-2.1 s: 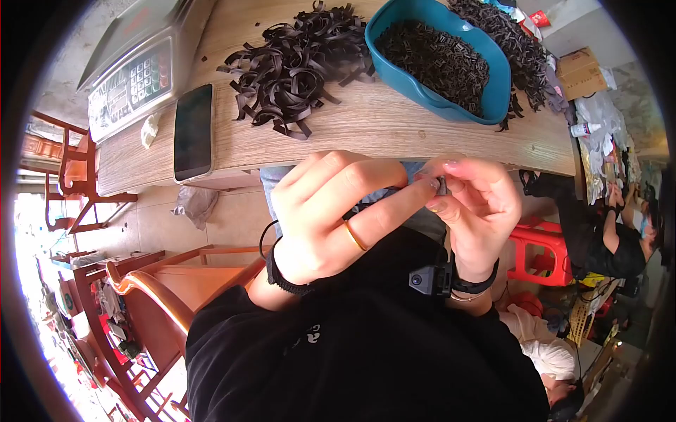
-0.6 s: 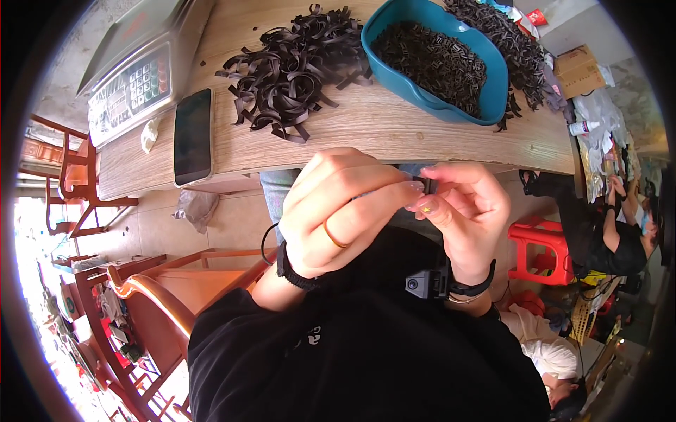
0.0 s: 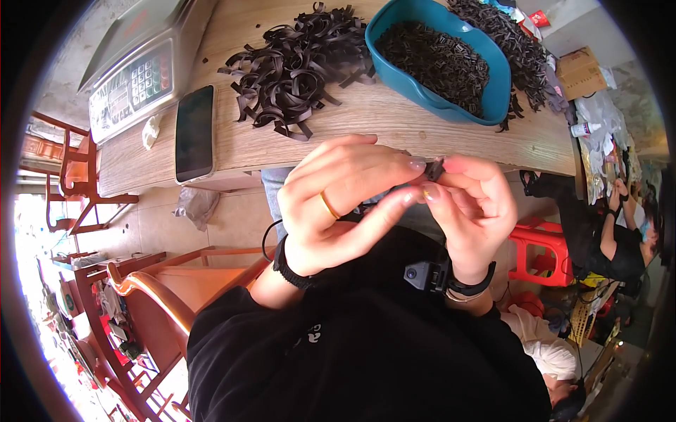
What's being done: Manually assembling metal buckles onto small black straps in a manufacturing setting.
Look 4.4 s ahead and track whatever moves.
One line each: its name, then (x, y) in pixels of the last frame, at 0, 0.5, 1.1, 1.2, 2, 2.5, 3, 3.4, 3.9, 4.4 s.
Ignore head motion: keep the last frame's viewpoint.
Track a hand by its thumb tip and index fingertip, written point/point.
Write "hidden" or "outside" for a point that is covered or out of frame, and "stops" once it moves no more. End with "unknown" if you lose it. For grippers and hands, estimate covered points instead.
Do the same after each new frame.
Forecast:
short black strap: (431, 170) (408, 162) (416, 179) (424, 179) (413, 178) (416, 186) (416, 168) (411, 164) (398, 158) (402, 160)
small dark metal buckle: (437, 169) (413, 171) (413, 180) (429, 181) (420, 183) hidden hidden hidden hidden (404, 160)
left hand: (402, 185)/(406, 169) (399, 172)/(392, 159) (394, 186)/(387, 168) (392, 196)/(398, 173) (386, 211)/(400, 182) (402, 203)/(404, 183) (391, 174)/(396, 152) (388, 174)/(390, 150) (390, 170)/(390, 134) (386, 170)/(385, 154)
right hand: (425, 190)/(441, 156) (404, 191)/(421, 160) (413, 201)/(433, 168) (421, 201)/(441, 167) (415, 194)/(422, 169) (419, 190)/(418, 169) (423, 168)/(425, 158) (429, 168)/(427, 157) (414, 160)/(399, 150) (414, 166)/(403, 157)

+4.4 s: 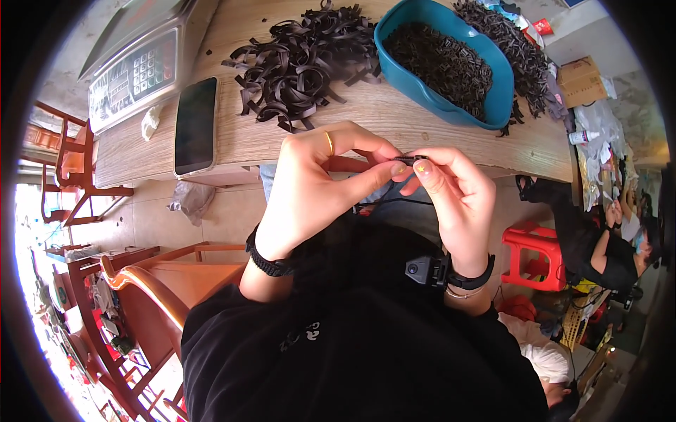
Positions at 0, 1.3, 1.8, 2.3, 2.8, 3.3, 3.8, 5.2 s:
short black strap: (408, 160) (539, 91) hidden hidden hidden hidden hidden hidden
short black strap: hidden hidden hidden hidden (416, 156) (417, 154) (420, 151) (381, 159)
small dark metal buckle: hidden hidden hidden (463, 93) (430, 153) (425, 159) (430, 152) (416, 150)
left hand: (392, 169)/(391, 153) (320, 107)/(315, 82) (325, 103)/(326, 97) (345, 101)/(360, 83) (399, 167)/(398, 152) (402, 167)/(395, 151) (395, 163)/(396, 151) (383, 164)/(386, 154)
right hand: (420, 167)/(408, 157) (525, 83)/(535, 75) (449, 93)/(446, 81) (461, 103)/(463, 84) (445, 160)/(430, 141) (413, 170)/(420, 149) (435, 157)/(426, 134) (415, 159)/(424, 142)

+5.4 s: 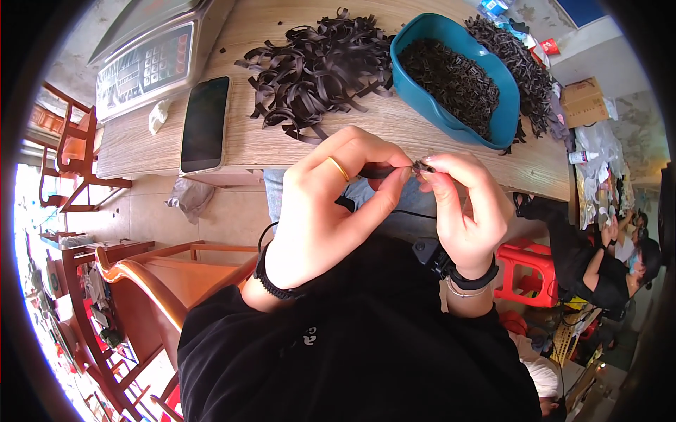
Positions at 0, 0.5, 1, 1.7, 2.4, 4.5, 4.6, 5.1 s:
short black strap: (387, 170) (420, 159) (422, 158) (399, 155) (419, 177) (409, 160) (414, 165) (409, 161)
small dark metal buckle: (423, 167) (425, 158) (434, 159) (404, 162) (426, 183) (397, 160) hidden hidden
left hand: (394, 177)/(398, 167) (393, 163)/(400, 154) (389, 170)/(401, 157) (395, 167)/(383, 158) (400, 200)/(406, 190) (388, 173)/(393, 145) (394, 176)/(401, 147) (385, 177)/(386, 134)
right hand: (426, 171)/(433, 159) (417, 173)/(423, 158) (436, 177)/(440, 158) (403, 179)/(417, 161) (427, 201)/(441, 186) (441, 161)/(425, 150) (423, 165)/(406, 147) (421, 169)/(409, 161)

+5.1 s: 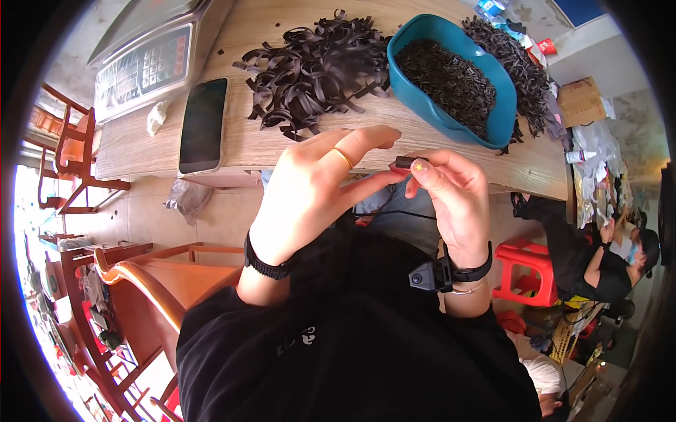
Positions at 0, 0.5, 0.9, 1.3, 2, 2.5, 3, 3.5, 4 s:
short black strap: (406, 162) (537, 111) hidden hidden hidden hidden hidden hidden hidden
short black strap: hidden hidden hidden hidden hidden (327, 82) (391, 121) (425, 164) (424, 167)
small dark metal buckle: hidden hidden hidden hidden hidden (448, 85) (460, 109) (444, 167) (439, 171)
left hand: (383, 178)/(383, 136) (333, 126)/(328, 106) (338, 126)/(336, 108) (332, 112)/(333, 105) (319, 95)/(323, 86) (322, 93)/(332, 65) (367, 136)/(379, 122) (387, 188)/(408, 161) (387, 186)/(412, 167)
right hand: (418, 170)/(406, 162) (543, 110)/(541, 103) (450, 109)/(446, 96) (448, 106)/(444, 96) (450, 111)/(448, 104) (455, 92)/(453, 88) (467, 112)/(477, 115) (441, 181)/(449, 151) (433, 189)/(438, 157)

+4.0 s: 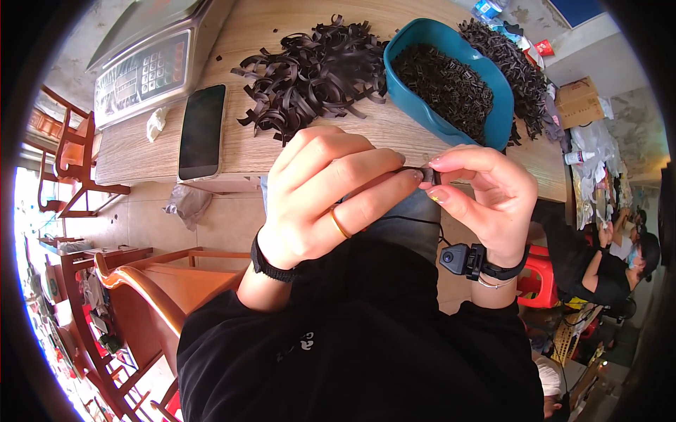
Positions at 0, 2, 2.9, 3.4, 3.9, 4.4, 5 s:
short black strap: (420, 173) (422, 167) (410, 177) (407, 191) (416, 192) (415, 188) (414, 178)
small dark metal buckle: (435, 176) hidden (409, 187) (415, 193) (422, 194) (419, 191) (408, 178)
left hand: (384, 192)/(408, 173) (392, 184)/(404, 165) (372, 181)/(384, 172) (393, 209)/(396, 193) (396, 215)/(402, 197) (380, 199)/(398, 192) (398, 192)/(397, 167)
right hand: (429, 195)/(434, 162) (409, 196)/(413, 159) (397, 204)/(417, 173) (406, 213)/(426, 181) (409, 206)/(427, 178) (424, 201)/(423, 179) (429, 185)/(447, 159)

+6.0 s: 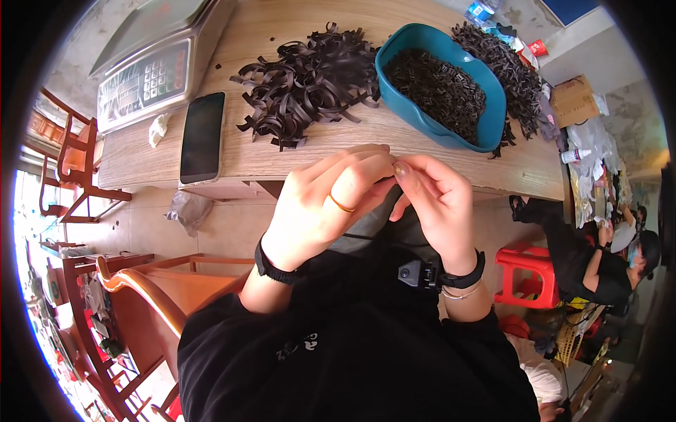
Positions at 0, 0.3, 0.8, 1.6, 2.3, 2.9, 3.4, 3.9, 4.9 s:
short black strap: hidden hidden hidden hidden (370, 135) (379, 181) (415, 201) (417, 201) (411, 193)
small dark metal buckle: hidden hidden hidden hidden (445, 131) (418, 185) (425, 209) (425, 201) (421, 194)
left hand: (385, 184)/(383, 165) (389, 187)/(374, 150) (303, 130)/(304, 117) (289, 126)/(292, 117) (346, 158)/(350, 150) (382, 194)/(388, 188) (383, 206)/(400, 190) (388, 211)/(403, 192) (372, 204)/(400, 182)
right hand: (401, 172)/(383, 164) (405, 169)/(397, 161) (529, 117)/(528, 115) (441, 113)/(444, 109) (451, 135)/(443, 117) (429, 191)/(421, 176) (433, 199)/(427, 184) (436, 189)/(432, 173) (414, 212)/(415, 176)

